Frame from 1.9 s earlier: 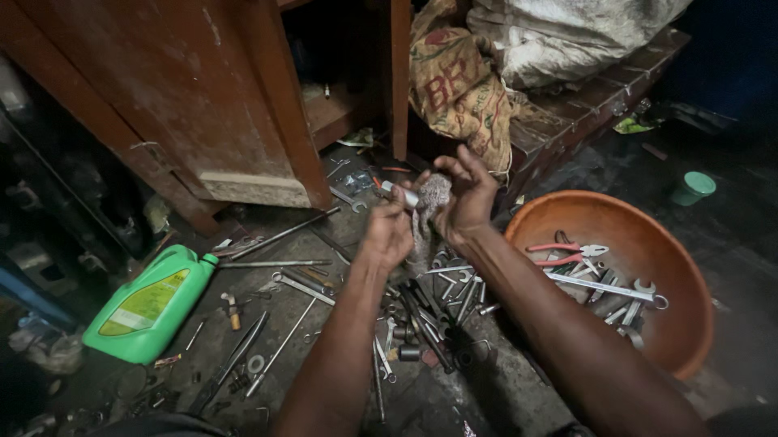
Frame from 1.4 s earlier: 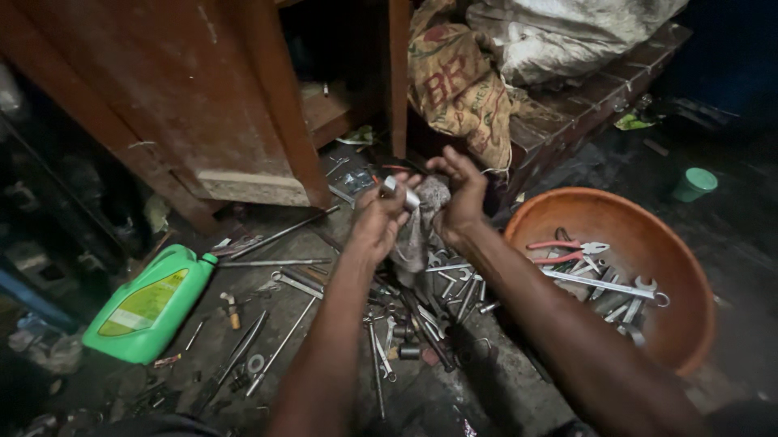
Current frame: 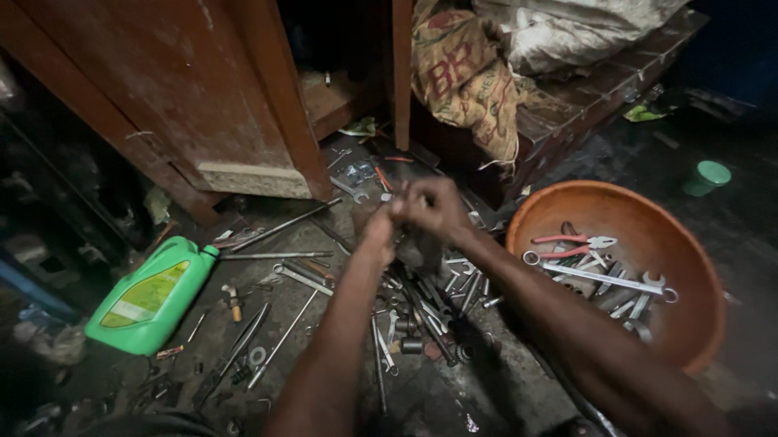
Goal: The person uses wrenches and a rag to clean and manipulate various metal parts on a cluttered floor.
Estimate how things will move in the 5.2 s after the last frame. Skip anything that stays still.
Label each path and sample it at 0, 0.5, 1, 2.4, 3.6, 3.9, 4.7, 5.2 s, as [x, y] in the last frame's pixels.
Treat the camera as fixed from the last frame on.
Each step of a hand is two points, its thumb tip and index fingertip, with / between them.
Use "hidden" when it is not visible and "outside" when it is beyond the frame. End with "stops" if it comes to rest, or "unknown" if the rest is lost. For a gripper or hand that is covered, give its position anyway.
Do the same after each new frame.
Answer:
grey cloth rag: [422, 240] [438, 210] [427, 214] [410, 231] [415, 239] [428, 241] [413, 250] [351, 217]
shiny steel socket: [389, 200] [378, 204] [389, 190] hidden hidden [409, 214] [402, 226] [490, 253]
left hand: [399, 198]/[407, 191] [366, 188]/[381, 187] [369, 179]/[386, 174] [389, 173]/[395, 192] [399, 187]/[399, 192] [403, 178]/[410, 220] [394, 204]/[412, 213] [318, 195]/[349, 187]
right hand: [397, 207]/[413, 210] [475, 154]/[481, 162] [459, 157]/[454, 166] [393, 229]/[398, 220] [392, 167]/[391, 151] [412, 173]/[412, 151] [409, 208]/[400, 198] [535, 234]/[541, 224]

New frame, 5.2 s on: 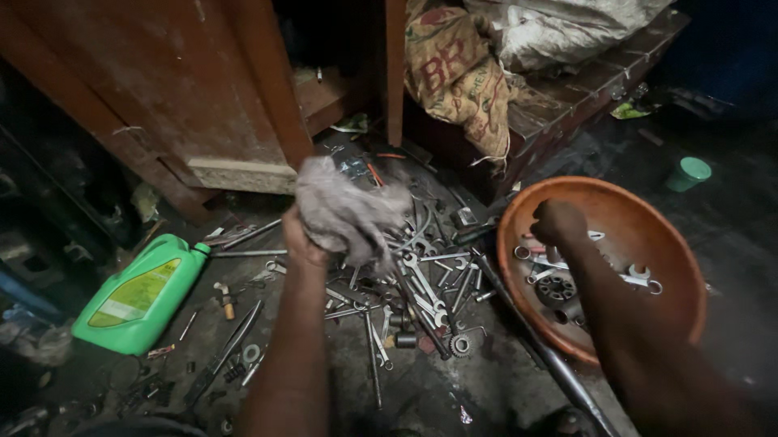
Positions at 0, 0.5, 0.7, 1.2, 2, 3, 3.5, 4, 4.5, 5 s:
grey cloth rag: [346, 212] [350, 223] [354, 237] [346, 231] [372, 220] [379, 240] [391, 253] [384, 244] [392, 247] [395, 245]
shiny steel socket: [484, 250] [564, 275] stops
silver double open-ended wrench: [424, 283] [424, 283] [424, 283] [419, 280] [383, 226] [406, 202] [427, 195] [418, 190] [415, 192] [423, 184]
left hand: [313, 190]/[345, 182] [335, 203]/[352, 201] [331, 209]/[344, 201] [325, 211]/[339, 202] [370, 196]/[378, 192] [364, 211]/[366, 211] [389, 229]/[399, 226] [365, 216]/[377, 208] [390, 217]/[389, 213] [377, 219]/[392, 208]
right hand: [530, 231]/[536, 221] [444, 281]/[447, 277] [436, 291]/[440, 291] [427, 285]/[434, 287] [391, 245]/[391, 237] [441, 198]/[438, 180] [443, 175]/[433, 170] [437, 174]/[439, 169] [428, 174]/[429, 169] [436, 167]/[437, 162]

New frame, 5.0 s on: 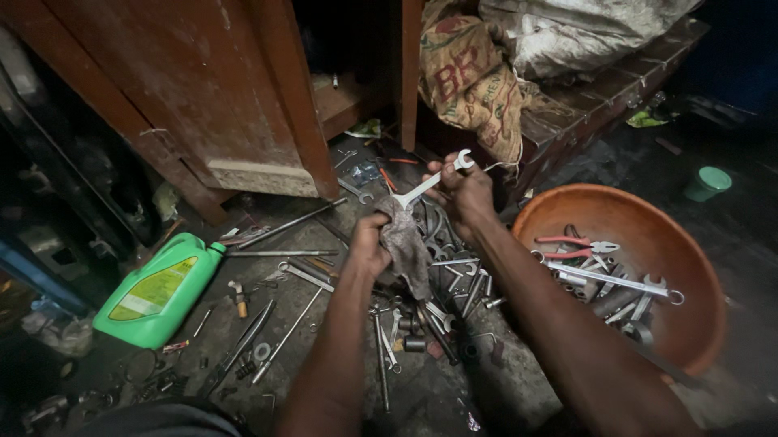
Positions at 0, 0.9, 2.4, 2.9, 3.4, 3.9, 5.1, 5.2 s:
grey cloth rag: [404, 243] [384, 239] [384, 250] [377, 239] [375, 225] [389, 225] [407, 252] [395, 259]
silver double open-ended wrench: [433, 181] [427, 184] [395, 219] [396, 206] [399, 196] [390, 193] [431, 189] [461, 183]
left hand: [386, 217]/[401, 207] [357, 208]/[384, 206] [374, 215]/[380, 211] [359, 214]/[363, 207] [377, 197]/[372, 185] [371, 191]/[369, 181] [407, 225]/[411, 208] [383, 234]/[388, 220]
right hand: [445, 165]/[446, 160] [437, 162]/[432, 156] [409, 230]/[395, 214] [427, 215]/[432, 213] [396, 207]/[404, 196] [391, 207]/[395, 202] [443, 169]/[438, 176] [473, 161]/[469, 162]

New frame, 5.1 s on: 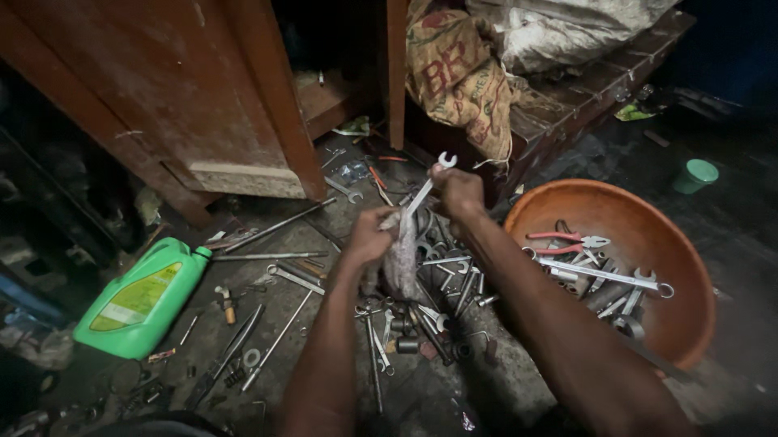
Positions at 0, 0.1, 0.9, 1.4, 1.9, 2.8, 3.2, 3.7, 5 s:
grey cloth rag: [401, 255] [389, 262] [331, 229] [303, 232] [337, 267] [369, 214] [397, 213] [390, 245] [379, 235]
silver double open-ended wrench: [424, 191] [456, 183] [601, 253] stops
dark L-shaped socket wrench: hidden hidden hidden [407, 284] [402, 259] [387, 226] [388, 189] [376, 211] [423, 183]
left hand: [401, 228]/[404, 210] [376, 237]/[381, 222] [301, 198]/[317, 182] [281, 211]/[292, 199] [291, 230]/[314, 223] [362, 188]/[379, 193] [394, 196]/[403, 190] [362, 196]/[374, 188] [357, 204]/[375, 198]
right hand: [437, 170]/[432, 178] [467, 161]/[464, 162] [461, 250]/[463, 243] [413, 298]/[424, 293] [416, 276]/[426, 275] [391, 238]/[392, 232] [405, 224]/[416, 220] [396, 241]/[397, 230] [443, 158]/[434, 162]

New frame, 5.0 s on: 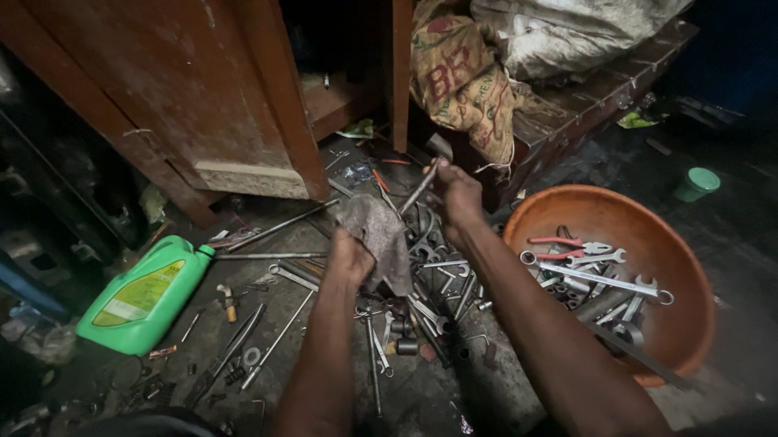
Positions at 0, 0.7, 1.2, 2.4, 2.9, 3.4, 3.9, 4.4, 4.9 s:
grey cloth rag: [377, 238] [371, 216] [367, 226] [372, 228] [379, 247] [378, 250] [377, 233] [397, 258] [380, 237]
dark L-shaped socket wrench: [421, 187] [418, 192] [419, 187] [395, 203] [397, 205] [396, 218] [397, 199] [410, 219] [393, 194]
left hand: [356, 207]/[373, 202] [375, 209]/[361, 193] [330, 198]/[345, 194] [376, 223]/[369, 189] [371, 209]/[385, 203] [370, 212]/[373, 219] [366, 215]/[369, 192] [390, 242]/[395, 226] [379, 205]/[392, 190]
right hand: [441, 162]/[432, 166] [431, 166]/[436, 180] [436, 168]/[434, 160] [387, 202]/[389, 193] [387, 214]/[389, 207] [411, 228]/[399, 217] [403, 211]/[398, 200] [419, 226]/[415, 219] [401, 201]/[394, 198]

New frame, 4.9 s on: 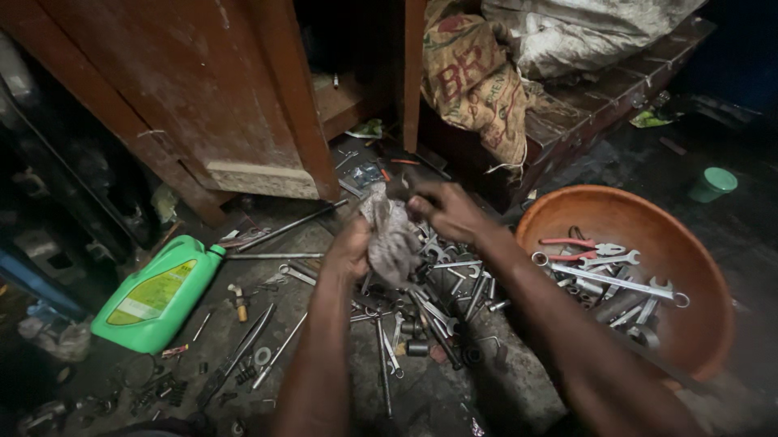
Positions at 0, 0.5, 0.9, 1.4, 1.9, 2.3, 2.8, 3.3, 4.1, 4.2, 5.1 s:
grey cloth rag: [389, 238] [382, 230] [385, 239] [392, 244] [383, 243] [376, 227] [395, 229] [381, 245] [373, 262] [362, 244] [334, 246]
dark L-shaped socket wrench: [402, 194] [412, 191] [412, 205] [402, 201] [416, 179] [403, 174] [399, 174] [392, 176] [443, 193] [467, 181] [638, 274]
left hand: [388, 205]/[401, 190] [386, 229]/[381, 201] [372, 233]/[394, 209] [382, 223]/[384, 208] [341, 210]/[363, 204] [361, 188]/[372, 183] [366, 195]/[380, 183] [394, 220]/[388, 204] [381, 228]/[392, 201] [359, 225]/[361, 193] [317, 211]/[327, 198]
right hand: [410, 201]/[403, 199] [403, 198]/[410, 188] [421, 199]/[419, 202] [402, 207]/[389, 198] [449, 183]/[426, 168] [436, 177]/[420, 163] [423, 198]/[405, 183] [412, 185]/[407, 201] [456, 195]/[440, 177] [480, 194]/[479, 170] [458, 258]/[462, 251]

